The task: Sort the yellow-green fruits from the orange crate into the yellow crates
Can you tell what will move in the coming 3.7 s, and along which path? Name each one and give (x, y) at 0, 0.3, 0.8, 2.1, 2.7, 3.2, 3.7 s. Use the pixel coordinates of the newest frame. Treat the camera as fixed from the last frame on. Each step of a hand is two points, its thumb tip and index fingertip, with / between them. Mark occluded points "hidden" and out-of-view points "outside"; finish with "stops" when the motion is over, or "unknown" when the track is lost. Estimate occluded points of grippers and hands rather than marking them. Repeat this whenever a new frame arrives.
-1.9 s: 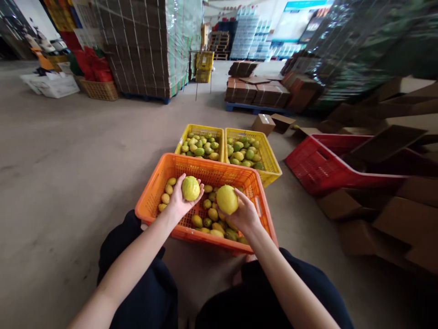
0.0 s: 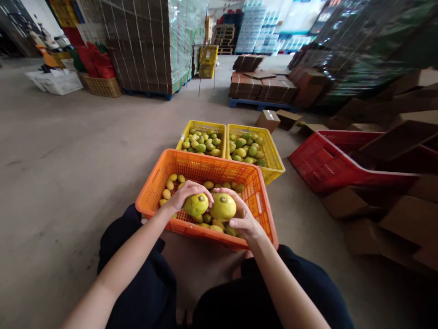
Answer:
small wrinkled yellow-green lemon: (196, 204) (196, 200) (197, 194) (185, 195) (184, 205) (188, 205) (196, 187)
large yellow lemon: (223, 207) (221, 204) (224, 199) (240, 208) (234, 218) (232, 218) (223, 196)
left hand: (204, 190)/(211, 202) (204, 185)/(211, 197) (198, 175)/(207, 185) (187, 173)/(191, 188) (188, 178)/(195, 197) (193, 178)/(194, 200) (191, 178)/(198, 180)
right hand: (230, 223)/(221, 190) (223, 213)/(220, 188) (230, 202)/(225, 184) (247, 187)/(233, 196) (236, 200)/(222, 213) (236, 200)/(221, 212) (231, 188)/(223, 187)

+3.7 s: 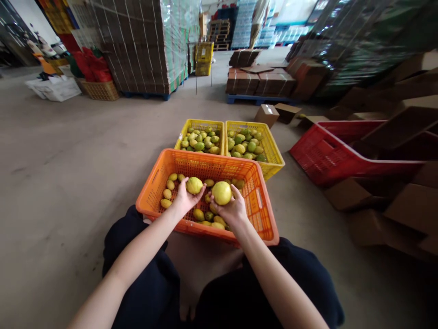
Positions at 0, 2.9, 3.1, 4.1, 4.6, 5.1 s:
large speckled yellow-green lemon: hidden (226, 213) (226, 213) (255, 192) (257, 188) (254, 185)
right hand: (229, 185)/(221, 183) (233, 201)/(232, 198) (235, 199)/(235, 195) (259, 176)/(253, 178) (268, 172)/(258, 173) (265, 171)/(258, 173)

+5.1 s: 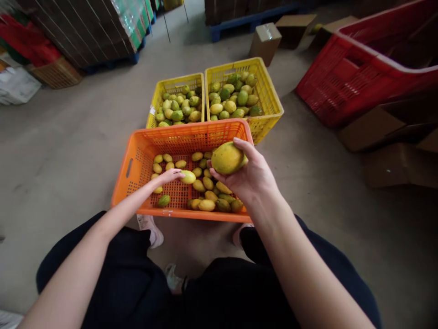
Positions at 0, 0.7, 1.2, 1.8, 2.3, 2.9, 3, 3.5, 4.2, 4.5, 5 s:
large speckled yellow-green lemon: (228, 158) (202, 172) (185, 180) (180, 186) (186, 177) (191, 168) (191, 168) (189, 173) (190, 169) (185, 172) (186, 174)
small green-yellow lemon: hidden (128, 172) (148, 188) (144, 191) (146, 182) (148, 172) (148, 171) (146, 173) (145, 169) (151, 166) (145, 172)
right hand: (231, 139)/(225, 143) (201, 149)/(186, 166) (174, 162)/(169, 174) (164, 174)/(158, 183) unknown

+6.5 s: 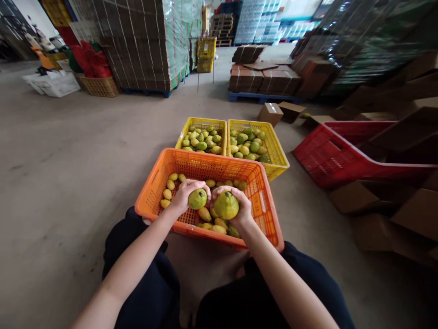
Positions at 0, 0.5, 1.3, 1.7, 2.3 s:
large speckled yellow-green lemon: (226, 205) (225, 211) (223, 213) (223, 213) (219, 195)
small green-yellow lemon: (197, 198) (196, 202) (194, 203) (193, 203) (196, 189)
left hand: (205, 183)/(208, 196) (205, 187)/(208, 201) (202, 189)/(206, 202) (203, 187)/(205, 200) (192, 179)/(196, 180)
right hand: (231, 189)/(219, 194) (228, 192)/(214, 201) (223, 195)/(211, 205) (222, 193)/(211, 203) (225, 186)/(221, 186)

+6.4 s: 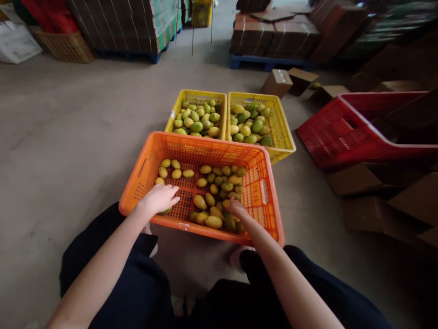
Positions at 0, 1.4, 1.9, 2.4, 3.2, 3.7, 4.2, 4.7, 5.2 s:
pale yellow lemon: hidden (172, 180) (174, 175) (183, 176) (199, 188) (195, 188) (194, 184) (191, 175) (184, 176)
large bumpy yellow-green lemon: hidden hidden (201, 192) (227, 183) (233, 193) (225, 195) (228, 193) (228, 192) (236, 196)
left hand: (179, 198)/(178, 194) (164, 167)/(168, 169) (177, 170)/(176, 167) (193, 189)/(182, 165) (210, 209)/(202, 175) (191, 172)/(201, 180) (187, 172)/(195, 171) (183, 162)/(198, 159) (178, 162)/(186, 163)

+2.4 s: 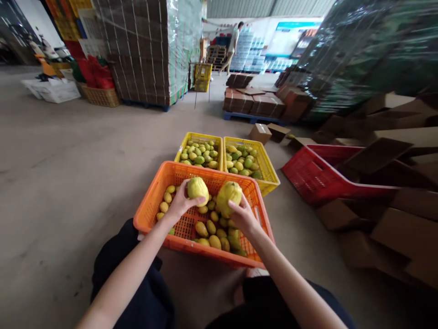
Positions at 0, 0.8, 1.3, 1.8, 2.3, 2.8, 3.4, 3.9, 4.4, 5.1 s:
pale yellow lemon: (198, 191) (210, 199) (203, 203) (204, 199) (200, 194) (196, 194) (195, 194) (193, 191) (189, 191) (196, 193)
large bumpy yellow-green lemon: (229, 198) (233, 203) (227, 209) (229, 206) (229, 206) (235, 209) (229, 211) (227, 208) (232, 211) (229, 208)
left hand: (205, 199)/(196, 184) (217, 215)/(212, 189) (202, 190)/(208, 198) (199, 189)/(205, 189) (195, 183)/(206, 182) (192, 182)/(198, 184) (191, 182)/(197, 182) (189, 185)/(196, 177) (185, 185)/(193, 179) (190, 186)/(199, 187)
right hand: (228, 200)/(227, 188) (222, 215)/(232, 193) (231, 194)/(215, 205) (235, 197)/(225, 199) (237, 200)/(229, 197) (239, 195)/(232, 196) (232, 195)/(226, 197) (234, 197)/(227, 196) (235, 195)/(230, 197) (233, 198)/(228, 199)

